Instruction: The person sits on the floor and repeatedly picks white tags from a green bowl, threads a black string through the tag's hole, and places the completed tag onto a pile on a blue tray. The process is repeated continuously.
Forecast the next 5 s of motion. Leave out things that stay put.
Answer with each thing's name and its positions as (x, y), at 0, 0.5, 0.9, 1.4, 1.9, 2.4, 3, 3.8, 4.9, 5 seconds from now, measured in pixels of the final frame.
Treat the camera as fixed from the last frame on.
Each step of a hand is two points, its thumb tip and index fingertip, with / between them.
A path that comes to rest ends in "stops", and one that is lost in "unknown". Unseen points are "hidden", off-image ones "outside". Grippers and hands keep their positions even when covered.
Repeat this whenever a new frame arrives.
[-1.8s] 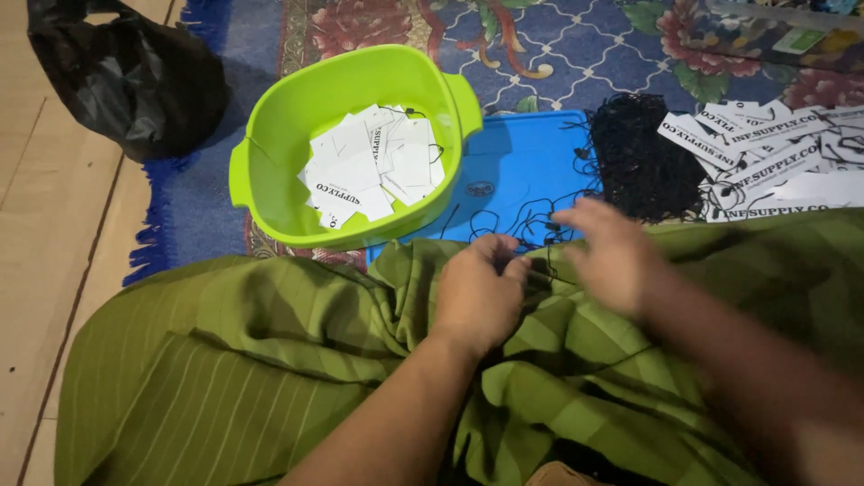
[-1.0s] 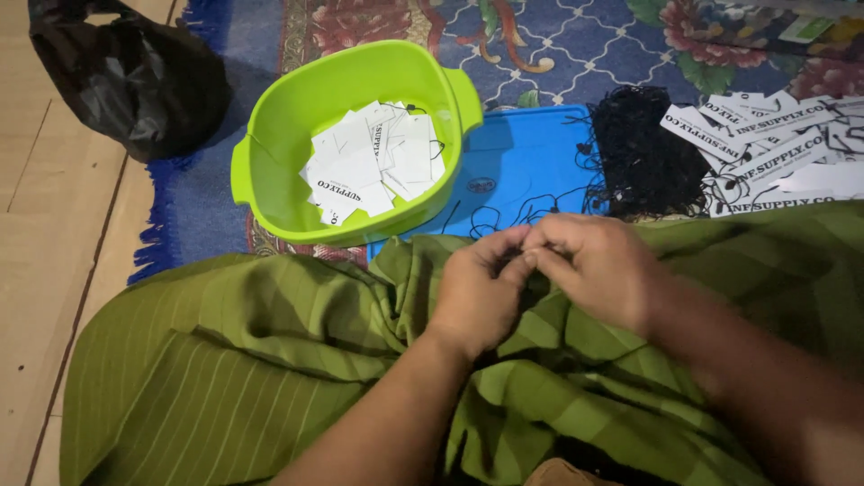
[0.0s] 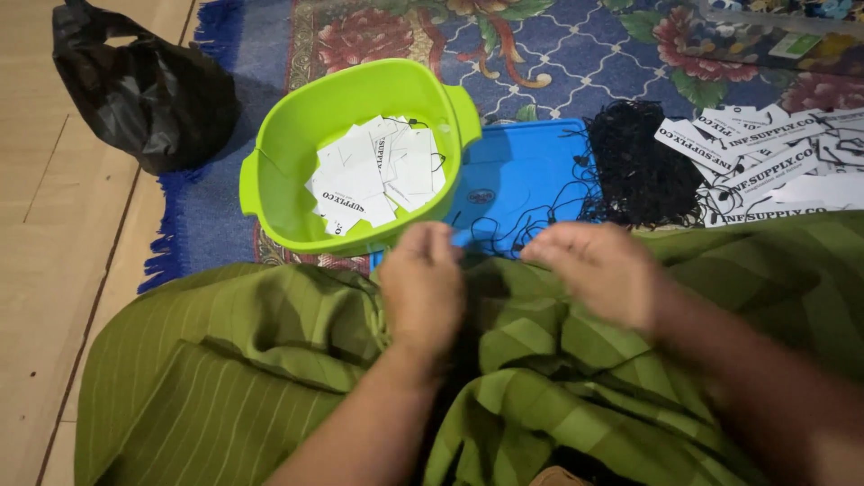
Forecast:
green plastic bowl: (359, 155) (359, 155) (364, 174) (369, 171) (370, 171) (363, 172) (367, 167) stops
white paper tag: hidden hidden hidden hidden hidden hidden (506, 241) (520, 275) (517, 301) (511, 297)
black string: (493, 240) hidden hidden hidden hidden hidden (534, 239) (529, 228) (523, 234) (508, 243)
left hand: (444, 234)/(457, 240) (466, 253)/(457, 267) (398, 216)/(396, 196) (392, 238)/(386, 235) (393, 256)/(391, 240) (391, 239)/(390, 231) (497, 225)/(485, 225) (507, 233)/(539, 234) (524, 267)/(529, 257) (518, 261)/(526, 257)
right hand: (539, 246)/(526, 257) (608, 191)/(626, 203) (537, 254)/(538, 247) (532, 260)/(529, 248) (537, 261)/(529, 249) (537, 257)/(530, 243) (548, 245)/(538, 246) (537, 230)/(531, 237) (525, 247)/(514, 248) (522, 250)/(531, 257)

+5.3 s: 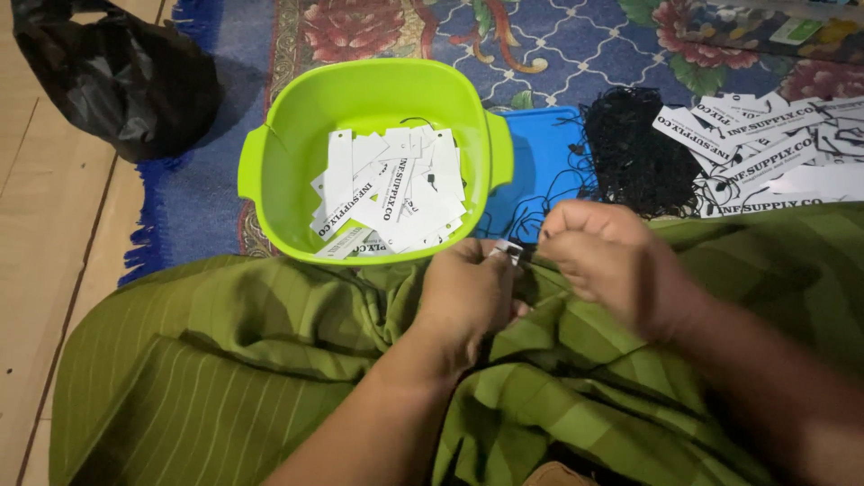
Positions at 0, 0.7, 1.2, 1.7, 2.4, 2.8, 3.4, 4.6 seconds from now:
white paper tag: (508, 257) (503, 241) (500, 228) (504, 235) (509, 245) (503, 229) hidden (550, 237)
black string: (524, 248) hidden hidden hidden (514, 235) hidden hidden (598, 211)
left hand: (498, 257)/(509, 261) (524, 227)/(526, 240) (505, 232)/(514, 245) (522, 230)/(525, 245) (499, 223)/(510, 230) (511, 230)/(516, 245) (506, 228)/(523, 247) (485, 241)/(505, 251)
right hand: (543, 248)/(547, 257) (527, 253)/(523, 261) (529, 247)/(522, 253) (520, 241)/(516, 249) (529, 235)/(522, 238) (531, 242)/(526, 248) (523, 248)/(517, 253) (603, 215)/(590, 209)

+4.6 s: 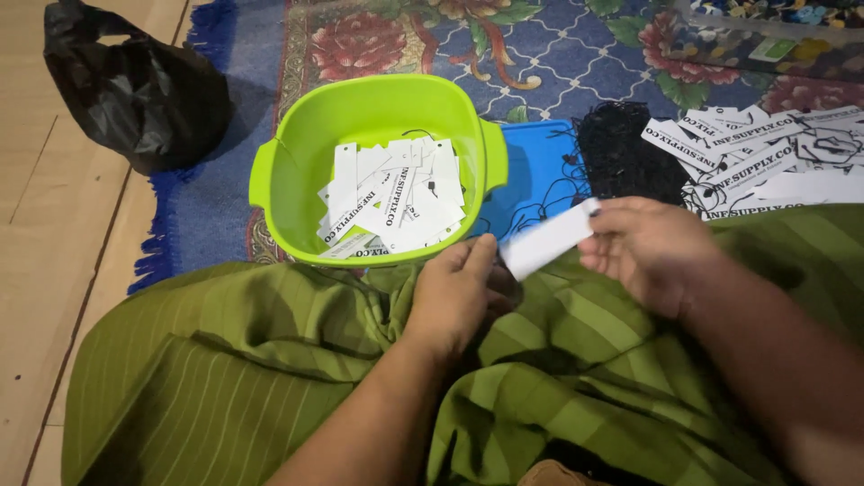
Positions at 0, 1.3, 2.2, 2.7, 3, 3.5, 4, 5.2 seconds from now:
white paper tag: (548, 239) (794, 145) stops
black string: (594, 213) (791, 167) stops
black string: hidden hidden hidden hidden (531, 237) (525, 223) (501, 228) (518, 248)
left hand: (485, 243)/(504, 253) (523, 270)/(524, 234) (538, 275)/(546, 247) (516, 261)/(525, 268) (486, 245)/(504, 266) (470, 227)/(489, 241) (432, 230)/(452, 245) (493, 235)/(503, 242)
right hand: (600, 219)/(588, 213) (537, 252)/(524, 248) (524, 264)/(503, 259) (522, 257)/(497, 255) (641, 255)/(610, 231) (600, 232)/(601, 227) (551, 238)/(545, 233) (519, 277)/(498, 238)

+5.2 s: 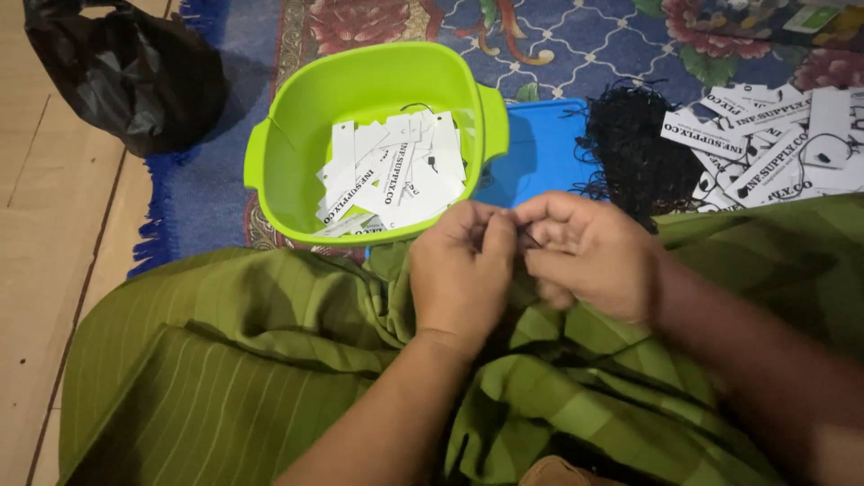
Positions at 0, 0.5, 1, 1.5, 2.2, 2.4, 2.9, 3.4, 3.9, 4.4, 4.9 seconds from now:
white paper tag: hidden hidden hidden (508, 158) (546, 288) (544, 284) (557, 303) (594, 309) (522, 302) (515, 287) (531, 275)
black string: (527, 236) (553, 258) (564, 259) (561, 265) (558, 233) (536, 233) (535, 230) (534, 227) (539, 234) (531, 229) (540, 224)
left hand: (500, 223)/(511, 230) (414, 173)/(408, 164) (370, 200)/(370, 206) (489, 218)/(487, 223) (527, 250)/(541, 237) (514, 242)/(534, 238) (505, 243)/(514, 251) (545, 247)/(555, 240) (491, 248)/(504, 233) (514, 229)/(510, 226) (548, 246)/(530, 236)
right hand: (527, 266)/(505, 225) (545, 220)/(527, 212) (548, 245)/(542, 249) (548, 231)/(537, 235) (558, 230)/(562, 234) (549, 238)/(552, 241) (531, 262)/(515, 239) (538, 231)/(523, 223) (571, 200)/(574, 207) (548, 252)/(541, 256) (543, 246)/(538, 245)

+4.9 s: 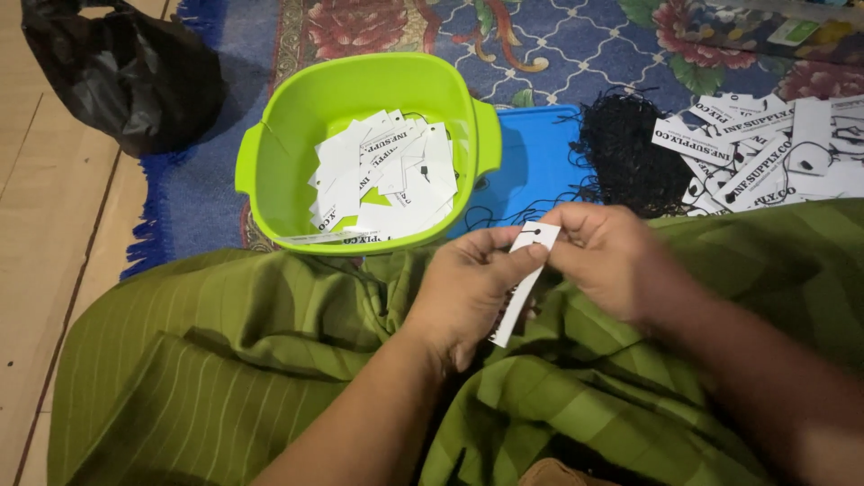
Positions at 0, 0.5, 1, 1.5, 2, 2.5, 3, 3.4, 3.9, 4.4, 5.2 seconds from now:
white paper tag: (524, 282) (520, 262) (517, 242) (512, 239) (523, 238) (522, 246) (502, 247) (533, 233) (551, 220) (565, 210) (770, 104)
black string: (532, 232) (527, 230) (523, 229) (520, 232) (529, 229) (524, 245) (505, 248) hidden hidden hidden hidden
left hand: (539, 254)/(522, 244) (525, 237)/(531, 246) (510, 241)/(515, 246) (530, 251)/(508, 224) (537, 256)/(520, 221) (505, 276)/(509, 225) (502, 274)/(488, 226) (530, 269)/(514, 195) (542, 266)/(530, 241) (496, 258)/(482, 229) (518, 280)/(524, 272)
right hand: (535, 253)/(530, 252) (539, 240)/(534, 243) (539, 247)/(536, 250) (538, 244)/(535, 247) (535, 241)/(529, 246) (536, 246)/(525, 249) (520, 264)/(506, 269) (543, 250)/(534, 254) (549, 233)/(525, 238) (605, 201)/(602, 199) (580, 254)/(568, 254)

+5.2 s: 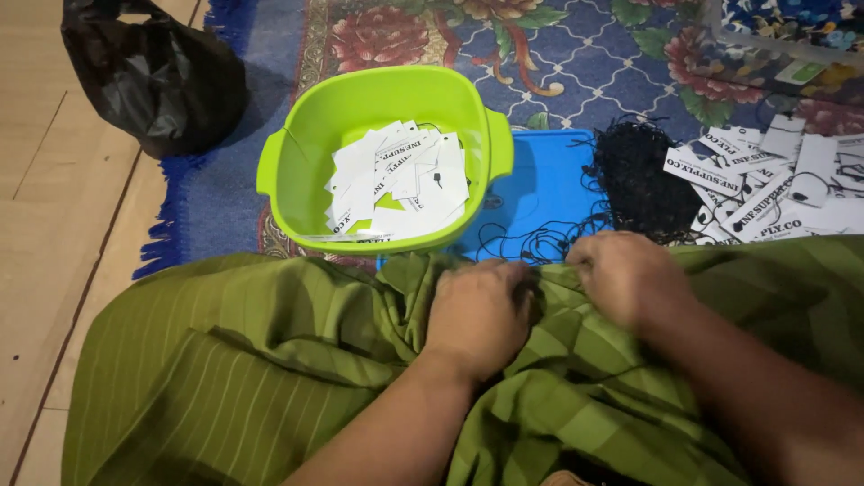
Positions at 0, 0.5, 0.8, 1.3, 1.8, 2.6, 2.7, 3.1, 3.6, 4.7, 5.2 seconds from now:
white paper tag: hidden hidden hidden hidden hidden hidden hidden hidden (433, 131) (554, 283) (522, 224)
black string: hidden hidden hidden (535, 246) (528, 228) (576, 274) (579, 272) (580, 290) (572, 286) hidden hidden
left hand: (525, 293)/(531, 286) (545, 292)/(549, 271) (544, 285)/(547, 273) (473, 234)/(489, 249) (451, 235)/(449, 235) (388, 212)/(360, 179) (406, 249)/(369, 208) (402, 249)/(388, 231) (438, 161)/(441, 171) (533, 255)/(522, 254) (550, 252)/(552, 265)
right hand: (584, 272)/(573, 270) (574, 285)/(561, 279) (549, 277)/(529, 270) (601, 263)/(572, 248) (614, 228)/(614, 248) (581, 246)/(577, 229) (582, 250)/(577, 231) (570, 263)/(564, 258) (564, 264)/(565, 271) (552, 277)/(541, 286) (563, 251)/(555, 250)

